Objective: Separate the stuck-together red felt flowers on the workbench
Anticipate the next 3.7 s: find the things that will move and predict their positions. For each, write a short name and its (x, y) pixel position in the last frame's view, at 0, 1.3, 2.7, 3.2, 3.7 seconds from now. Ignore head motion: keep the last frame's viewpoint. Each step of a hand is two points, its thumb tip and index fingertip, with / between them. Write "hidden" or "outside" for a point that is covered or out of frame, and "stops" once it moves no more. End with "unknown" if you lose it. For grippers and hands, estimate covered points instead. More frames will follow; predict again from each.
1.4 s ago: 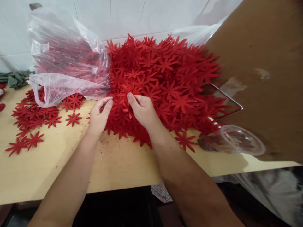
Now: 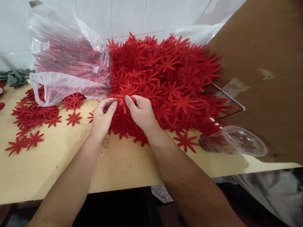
stuck-together large red felt flowers: (123, 98) (120, 99) (122, 102) (120, 104) (119, 105)
large red felt flower: hidden hidden hidden (138, 95) (147, 93)
left hand: (117, 103)/(117, 101) (120, 107)/(119, 111) (116, 104)/(115, 107) (118, 107)/(118, 104) (116, 106)/(117, 110)
right hand: (124, 96)/(128, 108) (122, 99)/(123, 101) (132, 92)/(133, 96) (133, 90)/(140, 102) (144, 86)/(144, 97)

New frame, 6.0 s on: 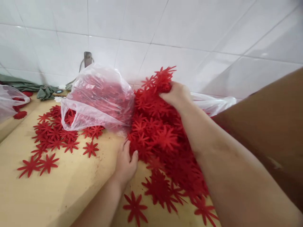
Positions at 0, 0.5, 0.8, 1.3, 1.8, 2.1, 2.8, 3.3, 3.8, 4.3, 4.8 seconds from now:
large red felt flower: (135, 207) (135, 207) (135, 207) (135, 207) (135, 207) (135, 207) (135, 207) (137, 198) hidden hidden hidden
handful of red felt flowers: (162, 188) (162, 188) (162, 188) (158, 188) (165, 141) (176, 102) (167, 101) hidden hidden hidden hidden
left hand: (136, 151)/(131, 141) (135, 151)/(132, 140) (136, 150)/(133, 139) (144, 156)/(146, 154) (139, 153)/(140, 148) (139, 154)/(141, 148) (139, 157)/(138, 143) (128, 145)/(129, 136) (131, 144)/(131, 138) (133, 145)/(134, 141) (134, 148)/(137, 144)

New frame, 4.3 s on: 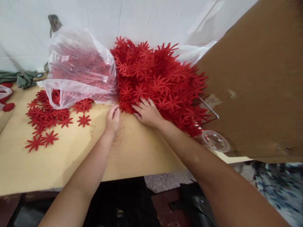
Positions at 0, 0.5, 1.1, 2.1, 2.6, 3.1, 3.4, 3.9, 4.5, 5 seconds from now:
small stack of red felt flowers: (84, 120) (84, 120) (84, 120) (84, 120) (84, 120) (84, 125) (86, 129) (107, 124) hidden hidden
left hand: (118, 110)/(120, 107) (119, 111)/(122, 109) (76, 151)/(79, 140) outside outside (32, 173)/(34, 163) (74, 147)/(77, 141) (101, 121)/(102, 116) (98, 115)/(106, 107) (95, 116)/(106, 108)
right hand: (134, 114)/(132, 106) (139, 142)/(138, 129) (121, 156)/(131, 138) outside/(14, 201) (42, 178)/(39, 170) (79, 133)/(86, 121) (81, 135)/(88, 126) (104, 131)/(103, 123) (101, 118)/(99, 119) (98, 120)/(96, 115)

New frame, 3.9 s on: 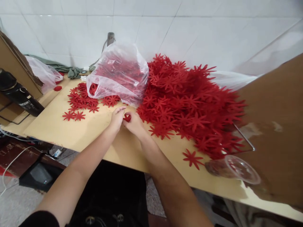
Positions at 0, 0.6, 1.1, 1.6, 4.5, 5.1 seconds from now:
left hand: (124, 111)/(126, 108) (123, 107)/(132, 103) (120, 108)/(132, 103) (112, 109)/(125, 103) (120, 101)/(131, 97) unknown
right hand: (124, 121)/(124, 115) (125, 109)/(122, 111) (122, 111)/(120, 108) (114, 117)/(114, 109) (115, 107)/(119, 100) (115, 102)/(118, 92)

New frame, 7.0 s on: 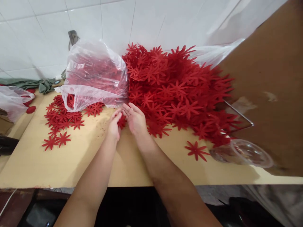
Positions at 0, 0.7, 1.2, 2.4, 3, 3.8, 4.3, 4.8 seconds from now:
small stack of red felt flowers: (122, 121) (128, 120) (126, 121) hidden (126, 124) (113, 120) (117, 121) (120, 120)
left hand: (120, 113)/(121, 109) (125, 114)/(129, 109) (119, 113)/(128, 111) (103, 118)/(109, 107) (125, 115)/(130, 112) (108, 113)/(117, 112) (108, 110)/(124, 107) (109, 109)/(126, 105)
right hand: (128, 108)/(128, 102) (236, 143)/(234, 142) (240, 147)/(235, 145) (103, 119)/(104, 111) (129, 106)/(124, 105) (113, 125)/(115, 113) (127, 123)/(136, 107) (237, 148)/(254, 145)

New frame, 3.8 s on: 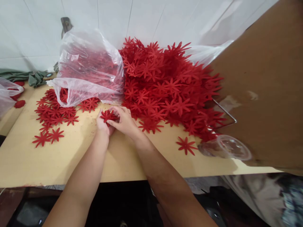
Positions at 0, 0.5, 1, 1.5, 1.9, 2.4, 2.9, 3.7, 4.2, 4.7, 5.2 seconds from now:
small stack of red felt flowers: (108, 116) (112, 117) (115, 116) (115, 118) (116, 119) (118, 112) (115, 110) (115, 112) (113, 111) (116, 114) (120, 116)
left hand: (103, 109)/(112, 108) (103, 106)/(120, 103) (104, 105)/(121, 101) (104, 106)/(122, 102) (105, 106)/(124, 106) (106, 106)/(124, 105) (110, 106)/(117, 104) (109, 108)/(119, 101) (108, 108)/(115, 106) (118, 109)/(120, 108) (129, 113)/(125, 114)
right hand: (108, 121)/(111, 109) (122, 119)/(131, 104) (221, 142)/(235, 140) (223, 143)/(232, 146) (118, 123)/(120, 109) (120, 113)/(119, 113) (117, 118)/(122, 105) (120, 116)/(122, 116) (125, 109)/(126, 110) (131, 103)/(133, 113) (127, 106)/(129, 113)

